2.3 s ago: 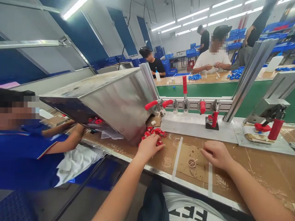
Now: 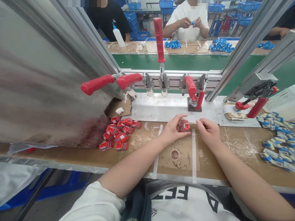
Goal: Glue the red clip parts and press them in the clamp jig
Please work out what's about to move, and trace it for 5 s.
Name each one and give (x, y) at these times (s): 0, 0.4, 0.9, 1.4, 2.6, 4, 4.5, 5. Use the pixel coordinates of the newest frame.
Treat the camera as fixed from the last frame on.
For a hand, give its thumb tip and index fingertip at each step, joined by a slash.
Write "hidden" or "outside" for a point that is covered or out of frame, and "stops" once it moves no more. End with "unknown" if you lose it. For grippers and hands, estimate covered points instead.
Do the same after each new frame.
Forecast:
thin glue stick: (193, 123) (193, 123) (187, 139) (176, 155) (192, 124) (191, 127) (192, 124) (191, 124)
left hand: (191, 135)/(188, 116) (190, 134)/(188, 117) (188, 132)/(189, 119) (189, 131)/(187, 117) (190, 132)/(188, 119) (186, 129)/(189, 120) (186, 130)/(189, 120) (189, 134)/(189, 120)
right hand: (197, 121)/(202, 131) (197, 122)/(203, 131) (191, 137)/(201, 145) (178, 155)/(188, 159) (197, 123)/(202, 133) (196, 125)/(204, 135) (197, 124)/(205, 135) (196, 123)/(203, 133)

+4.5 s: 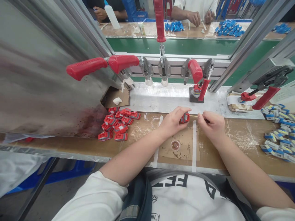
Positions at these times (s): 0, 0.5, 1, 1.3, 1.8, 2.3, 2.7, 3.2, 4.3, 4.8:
red plastic clip part: (185, 118) (186, 118) (185, 118) (185, 117) (186, 118) (186, 119) (186, 118) (186, 118) (184, 112) (184, 110)
thin glue stick: (194, 115) (193, 115) (193, 115) (193, 119) (193, 118) (194, 115) (192, 121) (194, 115) (177, 144) (177, 144)
left hand: (187, 122)/(191, 111) (190, 125)/(190, 111) (190, 126)/(189, 111) (189, 124)/(189, 110) (191, 125)/(190, 111) (191, 126)/(190, 112) (191, 125)/(190, 112) (190, 125)/(191, 112) (190, 119)/(186, 107) (189, 118)/(185, 105)
right hand: (199, 116)/(207, 126) (198, 115)/(205, 125) (199, 115)/(206, 125) (199, 117)/(208, 128) (198, 116)/(206, 126) (199, 115)/(207, 126) (198, 119)/(208, 129) (200, 116)/(209, 127) (263, 114)/(260, 117) (263, 110)/(261, 108)

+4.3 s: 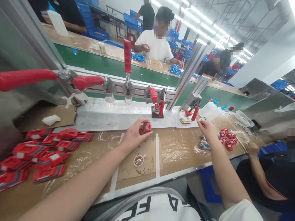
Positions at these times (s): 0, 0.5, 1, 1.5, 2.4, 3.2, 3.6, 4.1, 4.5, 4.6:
red plastic clip part: (147, 127) (147, 126) (149, 127) (145, 126) (146, 130) (145, 127) (149, 123) (146, 121) (153, 113) (153, 112)
blue and yellow clip insert: hidden hidden (183, 131) (160, 118) (152, 126) (152, 128) (154, 126) hidden hidden hidden
red toggle clamp lever: (162, 109) (162, 109) (162, 109) (162, 109) (162, 109) (162, 109) (162, 109) (162, 109) (169, 107) (170, 105)
left hand: (152, 133)/(149, 123) (152, 131)/(148, 122) (154, 135)/(152, 123) (151, 132)/(147, 120) (148, 133)/(148, 123) (147, 133)/(154, 125) (150, 127)/(149, 118) (151, 122)/(148, 115) (156, 118)/(153, 113) (155, 117)/(153, 112)
right hand: (197, 123)/(196, 126) (198, 122)/(197, 121) (184, 131)/(182, 130) (161, 115)/(160, 116) (151, 128)/(151, 126) (148, 131)/(150, 135) (154, 125)/(152, 131) (167, 115)/(163, 118) (174, 111)/(172, 111) (174, 110)/(172, 108)

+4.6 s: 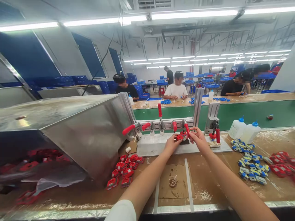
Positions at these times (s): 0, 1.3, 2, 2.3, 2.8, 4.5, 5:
red plastic clip part: (179, 138) (184, 134) (183, 134) (184, 134) (183, 134) (185, 151) (176, 155)
blue and yellow clip insert: hidden hidden hidden hidden hidden (186, 158) (178, 163)
red toggle clamp lever: (187, 130) (187, 130) (186, 133) (186, 134) stops
left hand: (182, 141)/(179, 137) (186, 136)/(184, 131) (185, 135)/(184, 132) (185, 135)/(184, 132) (184, 136)/(184, 133) (184, 160)/(183, 144) (177, 170)/(175, 153)
right hand: (190, 133)/(190, 131) (188, 129)/(187, 128) (187, 135)/(187, 134) (186, 136)/(187, 133) (184, 140)/(186, 138) (186, 157)/(184, 144) unknown

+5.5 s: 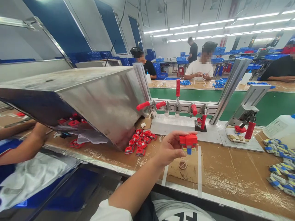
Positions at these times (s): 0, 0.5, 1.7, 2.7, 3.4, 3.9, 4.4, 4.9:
red plastic clip part: (189, 140) (184, 130) (172, 117) hidden hidden hidden hidden hidden
blue and yellow clip insert: (189, 150) (182, 138) (175, 124) hidden hidden hidden hidden hidden
red plastic clip part: hidden hidden hidden hidden hidden (154, 142) (189, 135) (190, 142)
left hand: (186, 156)/(187, 136) (178, 138)/(182, 125) (173, 122)/(171, 115) (172, 134)/(172, 130) (156, 140)/(153, 136) (152, 144)/(156, 141) (192, 141)/(192, 136) (193, 145)/(194, 139)

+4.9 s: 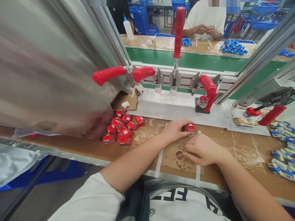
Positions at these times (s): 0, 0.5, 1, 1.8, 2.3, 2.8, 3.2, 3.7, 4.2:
thin glue stick: (183, 154) (181, 153) (195, 126) (195, 129) (180, 154) (193, 130) (193, 128) (193, 130) (195, 129)
right hand: (184, 155)/(192, 156) (184, 149)/(195, 155) (199, 122)/(204, 132) (200, 125)/(209, 136) (181, 151)/(193, 157) (199, 125)/(206, 136) (196, 124)/(203, 134) (197, 124)/(205, 134) (200, 125)/(208, 134)

